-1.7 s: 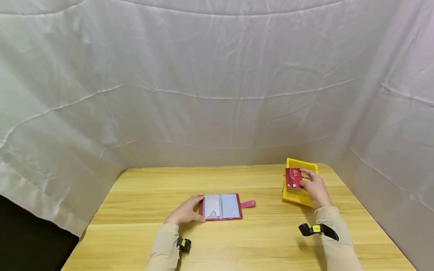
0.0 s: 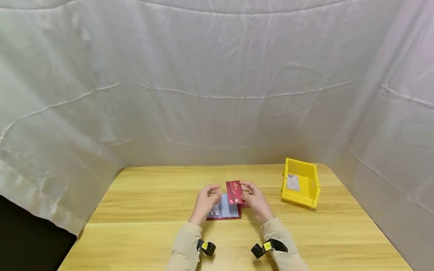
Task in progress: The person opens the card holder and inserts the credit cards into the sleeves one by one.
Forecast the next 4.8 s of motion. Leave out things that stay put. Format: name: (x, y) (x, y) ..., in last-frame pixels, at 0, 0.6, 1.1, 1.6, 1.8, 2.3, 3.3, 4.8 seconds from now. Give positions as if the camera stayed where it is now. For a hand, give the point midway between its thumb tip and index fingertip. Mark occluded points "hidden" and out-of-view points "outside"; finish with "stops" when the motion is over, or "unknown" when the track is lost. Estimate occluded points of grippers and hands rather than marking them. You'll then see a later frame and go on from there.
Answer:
red VIP credit card: (235, 192) (229, 198) (224, 196) (214, 199) (212, 202) (213, 204) stops
left hand: (222, 189) (223, 194) (217, 192) (208, 194) (207, 196) (208, 199) stops
right hand: (242, 189) (236, 194) (239, 192) (238, 198) (238, 202) (238, 205) stops

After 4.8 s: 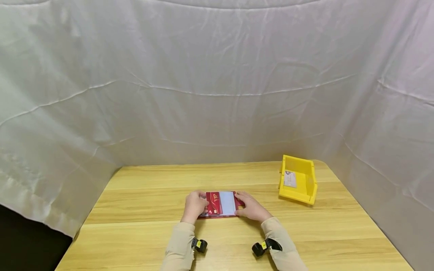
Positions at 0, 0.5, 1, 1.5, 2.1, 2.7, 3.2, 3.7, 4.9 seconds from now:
red VIP credit card: (214, 203) (218, 203) (223, 203) (225, 203) (225, 203) (224, 199) (224, 200) hidden (209, 203)
left hand: (208, 198) (213, 198) (217, 201) (221, 202) (222, 203) (228, 206) (228, 207) (220, 203) (202, 205)

